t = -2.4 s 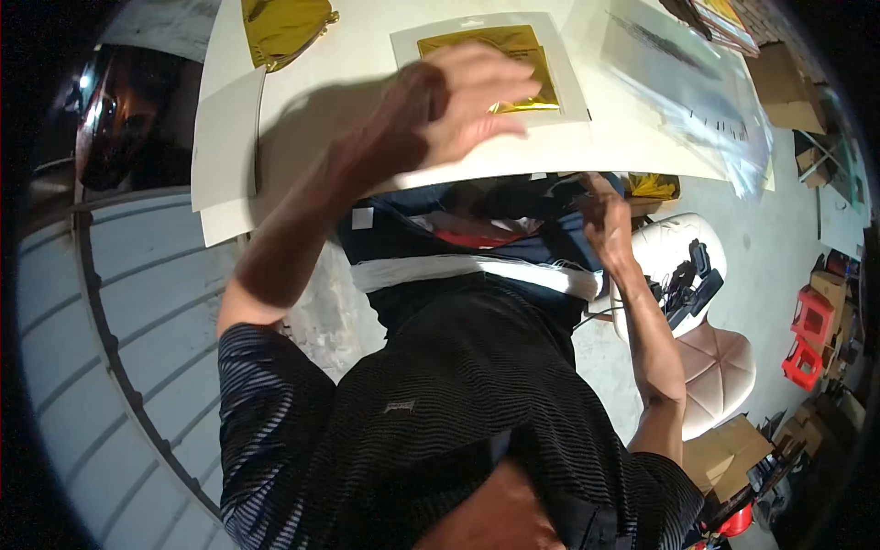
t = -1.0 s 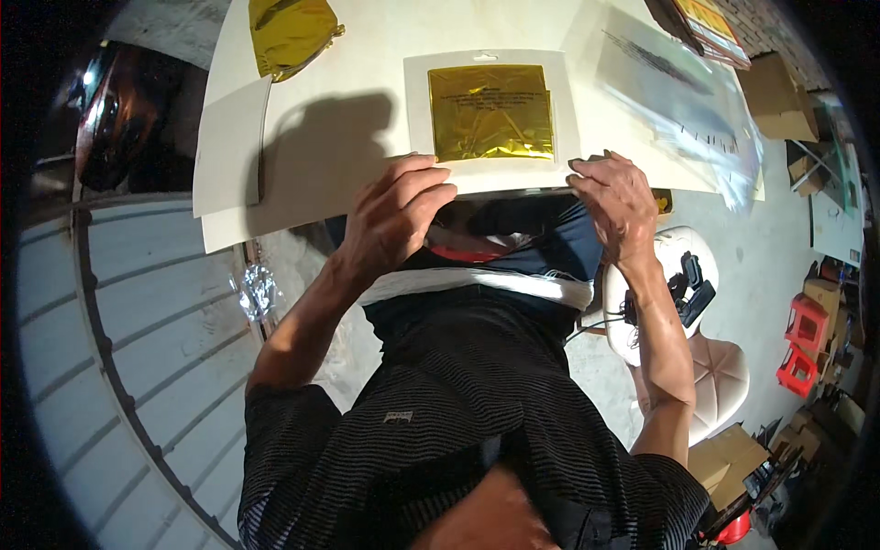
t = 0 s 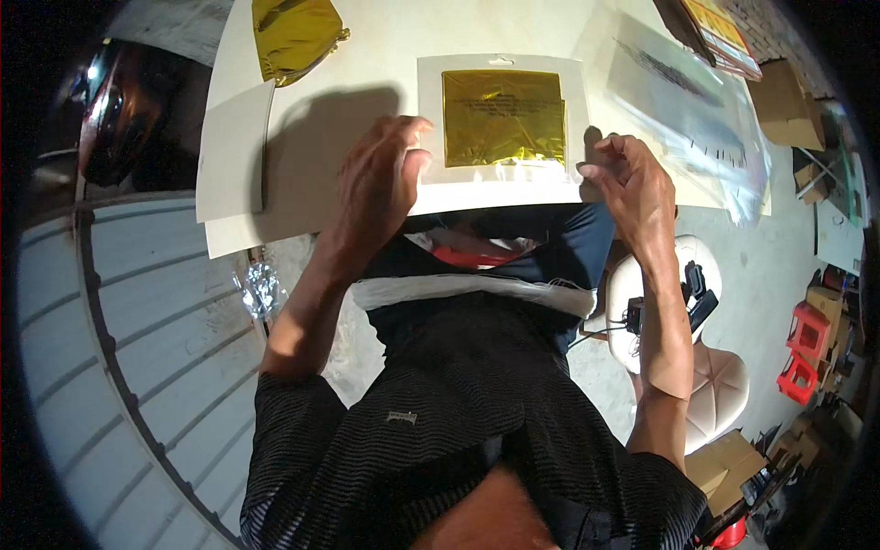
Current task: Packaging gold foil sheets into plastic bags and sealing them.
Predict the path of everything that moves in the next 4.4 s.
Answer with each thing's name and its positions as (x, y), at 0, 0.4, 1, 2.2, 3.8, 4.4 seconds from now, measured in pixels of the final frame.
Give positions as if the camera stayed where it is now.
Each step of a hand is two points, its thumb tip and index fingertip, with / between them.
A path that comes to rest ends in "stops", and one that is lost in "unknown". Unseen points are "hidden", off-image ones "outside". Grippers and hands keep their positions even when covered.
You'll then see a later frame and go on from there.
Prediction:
gold foil sheet in plastic bag with backing card: (502, 120) (504, 117) (508, 114) (657, 222) hidden hidden
left hand: (425, 162)/(426, 128) (513, 237)/(516, 150) (521, 234)/(522, 144) (593, 161)/(590, 111) (539, 146)/(544, 128) (550, 147)/(555, 127)
right hand: (588, 171)/(606, 152) (597, 165)/(614, 159) (564, 58)/(585, 58) (750, 237)/(737, 238) (768, 408)/(771, 403) unknown

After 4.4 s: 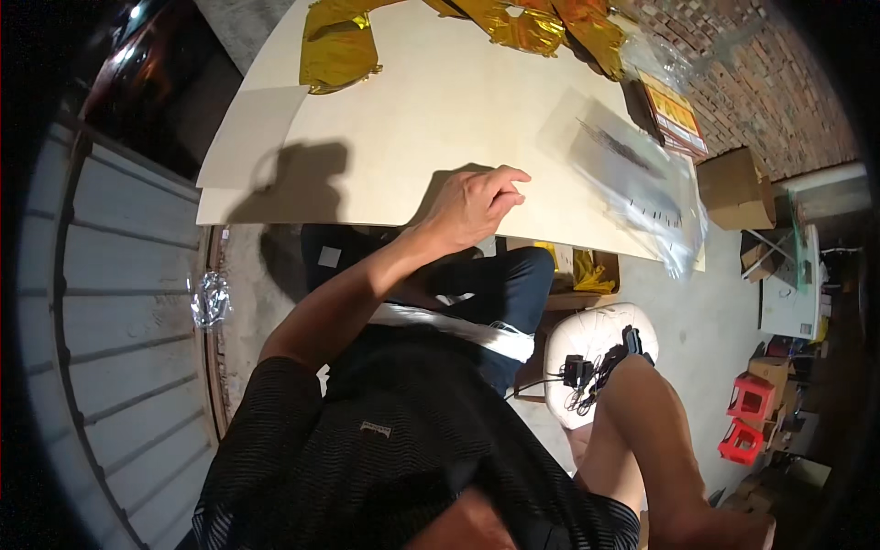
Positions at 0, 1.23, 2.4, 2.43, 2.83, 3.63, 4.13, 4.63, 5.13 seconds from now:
thin white strip: hidden hidden (453, 295) (455, 289) (469, 269) (468, 315) (466, 310) (464, 276) (434, 294)
left hand: (516, 195)/(523, 179) (429, 323)/(431, 320) (442, 289)/(433, 295) (443, 288)/(435, 296) (459, 269)/(457, 282) (467, 307)/(453, 325) (467, 303)/(451, 319) (459, 275)/(456, 292) (410, 297)/(413, 304)

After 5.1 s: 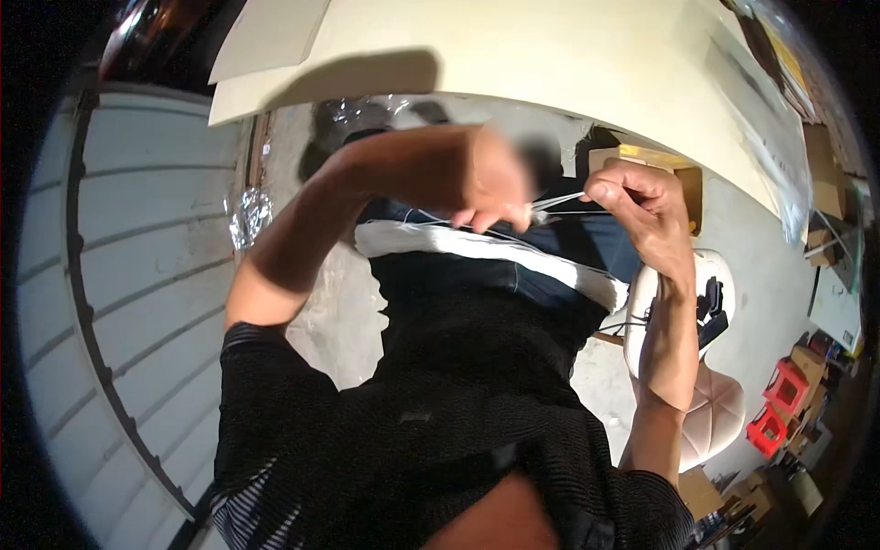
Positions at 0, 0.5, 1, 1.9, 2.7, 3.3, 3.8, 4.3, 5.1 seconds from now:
thin white strip: (547, 203) (565, 224) (593, 193) (612, 222) (623, 136) (615, 169) (609, 175) (609, 155) (573, 147)
left hand: (518, 204)/(517, 215) (545, 212)/(571, 214) (543, 188)/(617, 180) (590, 186)/(619, 187) (620, 125)/(627, 126) (597, 169)/(622, 156) (602, 182)/(596, 183) (606, 160)/(600, 173) (610, 124)/(595, 109)
right hand: (592, 183)/(588, 193) (585, 203)/(581, 209) (612, 214)/(601, 227) (644, 204)/(627, 212) (648, 157)/(623, 178) (639, 161)/(622, 181) (633, 154)/(619, 169) (624, 178)/(618, 137) (602, 144)/(605, 121)

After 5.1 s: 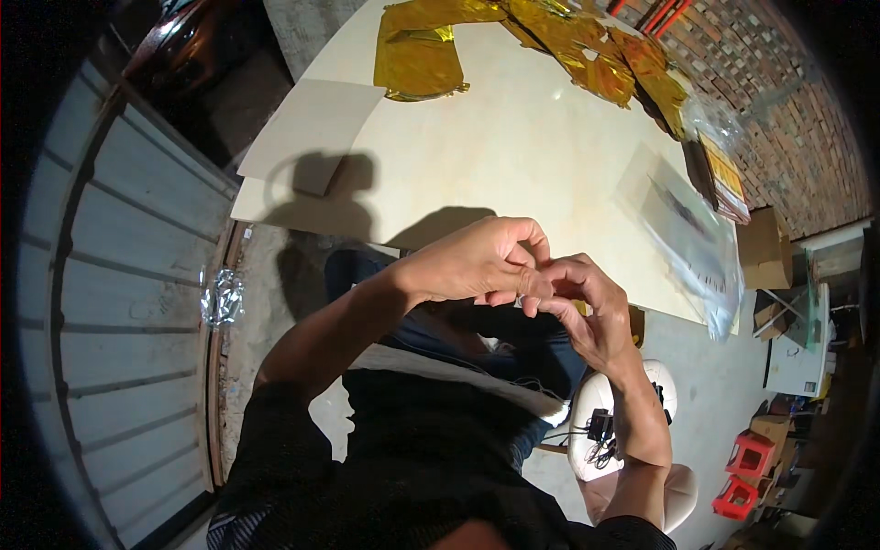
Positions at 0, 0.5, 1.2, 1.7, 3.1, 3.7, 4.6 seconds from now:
thin white strip: (523, 301) (538, 215) (509, 51) hidden hidden hidden (517, 59)
thin white strip: hidden hidden hidden hidden (500, 313) (494, 336) (509, 340)
left hand: (551, 285)/(542, 270) (507, 173)/(501, 177) (494, 193)/(485, 181) (479, 282)/(482, 277) (495, 307)/(491, 318) (476, 338)/(472, 344) (492, 335)/(508, 334)
right hand: (545, 297)/(548, 280) (555, 219)/(555, 219) (537, 55)/(527, 55) (571, 296)/(550, 286) (514, 298)/(480, 308) (506, 328)/(498, 328) (518, 333)/(514, 347)

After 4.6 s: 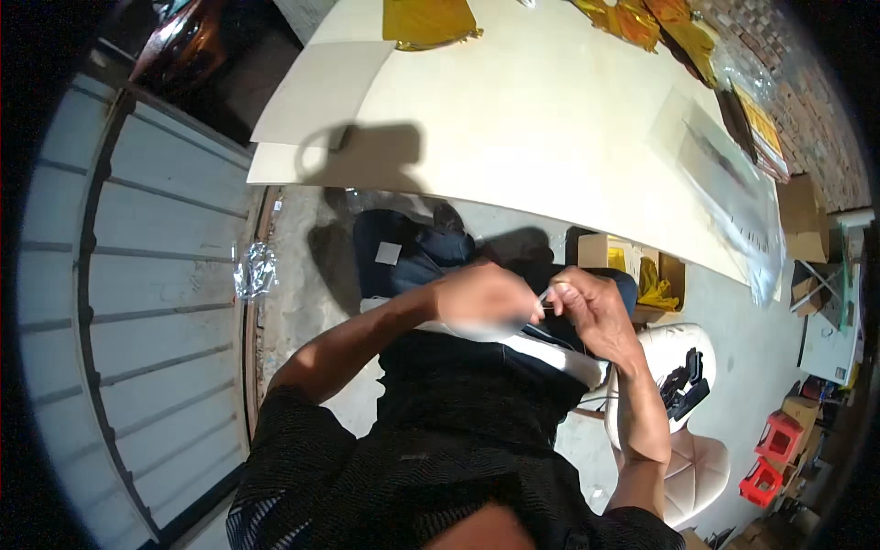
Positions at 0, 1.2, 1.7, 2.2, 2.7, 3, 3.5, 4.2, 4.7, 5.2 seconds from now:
thin white strip: (542, 298) (547, 305) (568, 274) (570, 256) (568, 269) (562, 285) (566, 258) (575, 242) outside hidden
left hand: (524, 292)/(541, 291) (538, 279)/(550, 296) (557, 271)/(568, 268) (551, 266)/(570, 264) (546, 282)/(570, 281) (551, 296)/(566, 292) (557, 272)/(571, 266) (570, 245)/(561, 247) (514, 155)/(511, 138) (522, 159)/(520, 150)
right hand: (550, 290)/(547, 305) (589, 284)/(575, 297) (570, 300)/(559, 310) (564, 291)/(554, 308) (575, 279)/(566, 298) (581, 269)/(569, 289) (569, 316)/(563, 319) (574, 249)/(576, 231) outside outside

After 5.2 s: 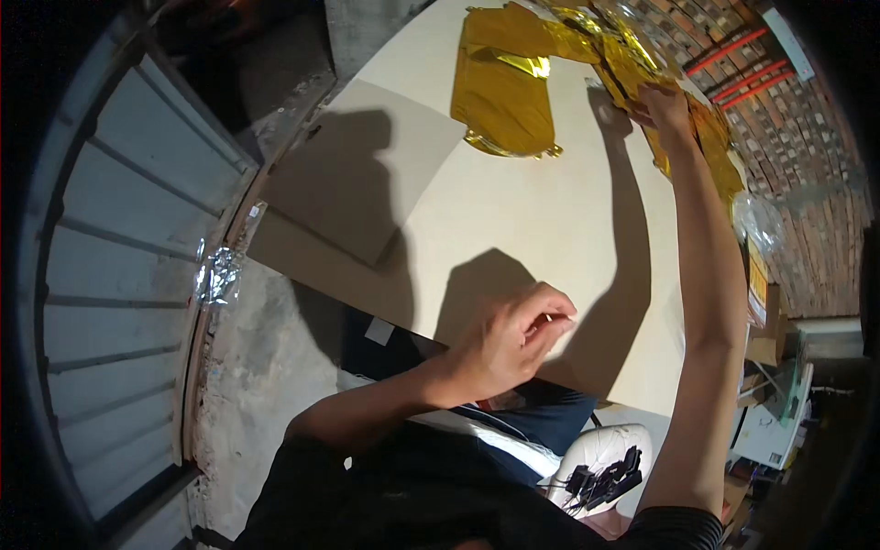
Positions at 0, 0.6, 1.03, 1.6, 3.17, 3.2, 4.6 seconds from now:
thin white strip: hidden hidden (478, 404) (509, 386) (504, 399) (503, 399) (503, 435)
left hand: (569, 322)/(569, 312) (518, 392)/(522, 388) (463, 406)/(464, 396) (506, 385)/(499, 387) (499, 390)/(488, 401) (499, 393)/(490, 405) (498, 409)/(504, 402)
right hand: (640, 86)/(636, 85) (546, 429)/(538, 421) (491, 415)/(497, 407) (512, 391)/(510, 389) (521, 399)/(515, 399) (517, 401)/(512, 402) (505, 454)/(497, 459)

